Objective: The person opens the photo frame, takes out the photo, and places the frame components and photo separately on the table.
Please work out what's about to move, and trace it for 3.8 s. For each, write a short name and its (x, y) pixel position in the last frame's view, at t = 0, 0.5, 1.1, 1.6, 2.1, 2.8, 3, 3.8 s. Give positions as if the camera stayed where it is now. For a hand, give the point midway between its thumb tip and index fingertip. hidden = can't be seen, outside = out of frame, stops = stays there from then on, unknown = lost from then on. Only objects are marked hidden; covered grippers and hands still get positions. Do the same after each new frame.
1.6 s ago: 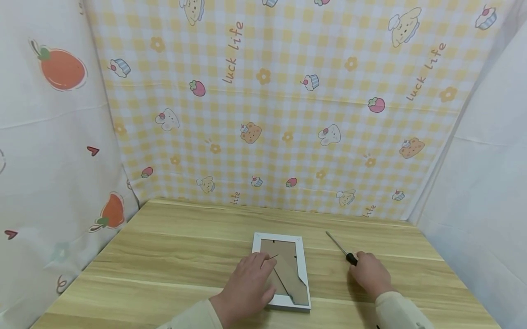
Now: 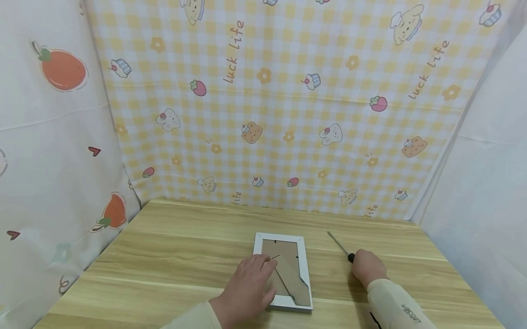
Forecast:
black-handled screwdriver: (348, 254) (345, 255) (343, 255) (335, 254) (322, 256) (303, 265) (297, 266) (283, 276)

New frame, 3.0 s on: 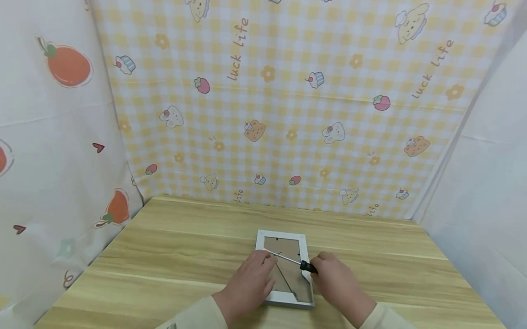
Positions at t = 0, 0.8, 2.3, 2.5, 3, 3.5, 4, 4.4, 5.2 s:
black-handled screwdriver: (300, 263) (286, 273) (284, 272) (282, 271) (283, 269) (291, 269) (300, 268) (303, 268) (303, 266)
left hand: (273, 272) (272, 277) (266, 274) (265, 273) (265, 272) (256, 265) (250, 261) (250, 263) (252, 268)
right hand: (311, 275) (298, 282) (288, 280) (287, 279) (287, 275) (296, 278) (305, 279) (308, 277) (311, 276)

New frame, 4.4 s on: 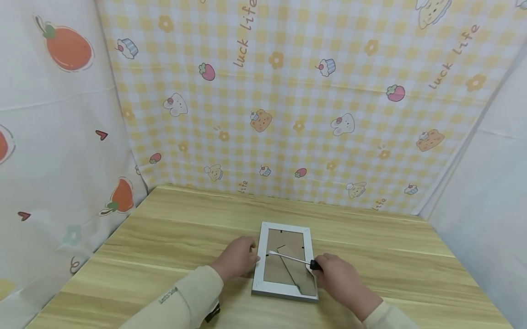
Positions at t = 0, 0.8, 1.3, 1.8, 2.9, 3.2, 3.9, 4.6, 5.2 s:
black-handled screwdriver: (307, 263) (308, 261) (306, 260) (304, 259) (300, 250) (297, 247) (269, 246) (277, 245) (284, 244)
right hand: (312, 273) (316, 272) (314, 270) (312, 267) (309, 258) (307, 252) (274, 237) (264, 238) (295, 241)

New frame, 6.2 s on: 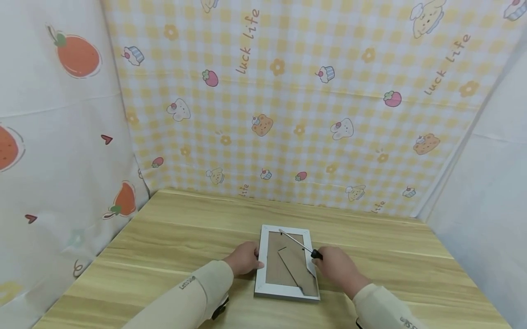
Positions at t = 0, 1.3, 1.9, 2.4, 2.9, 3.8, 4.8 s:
black-handled screwdriver: (310, 251) (302, 252) (300, 250) (301, 248) (308, 242) (321, 266) (320, 270)
left hand: (257, 265) (259, 270) (261, 275) (263, 279) (252, 269) (242, 243) (249, 244)
right hand: (315, 265) (308, 264) (307, 261) (306, 259) (311, 256) (324, 280) (324, 283)

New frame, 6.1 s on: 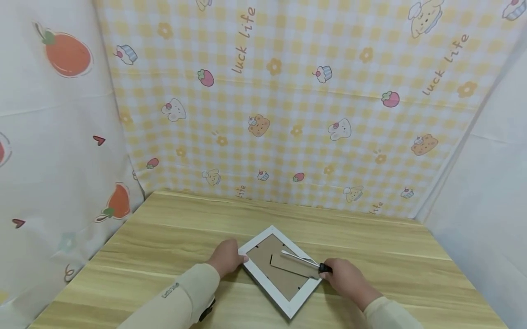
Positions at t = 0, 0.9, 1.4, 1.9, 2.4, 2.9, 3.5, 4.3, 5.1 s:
left hand: (239, 260) (241, 250) (247, 250) (246, 253) (243, 257) (243, 259) (243, 254) (246, 255) (245, 260)
right hand: (321, 277) (322, 288) (317, 290) (317, 287) (317, 285) (318, 279) (318, 283) (316, 282) (316, 277)

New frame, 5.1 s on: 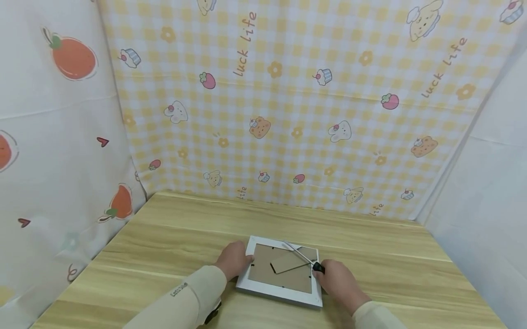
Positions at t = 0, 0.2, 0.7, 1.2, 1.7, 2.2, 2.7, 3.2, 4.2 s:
black-handled screwdriver: (312, 263) (313, 262) (312, 262) (312, 262) (312, 261) (303, 270) (294, 276) (291, 272) (289, 269)
left hand: (245, 260) (246, 262) (244, 264) (244, 265) (245, 270) (242, 272) stops
right hand: (316, 278) (316, 277) (315, 276) (315, 276) (316, 275) (307, 282) (300, 288) (296, 284) (294, 280)

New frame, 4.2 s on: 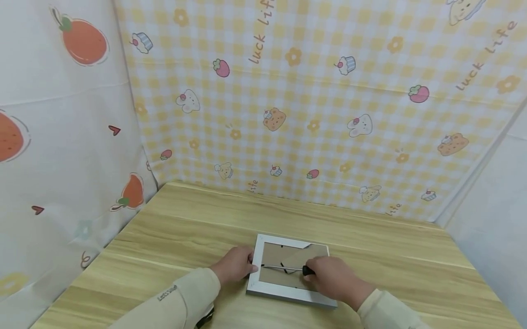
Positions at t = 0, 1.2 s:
white photo frame: (291, 267) (287, 277)
right hand: (306, 281) (265, 247)

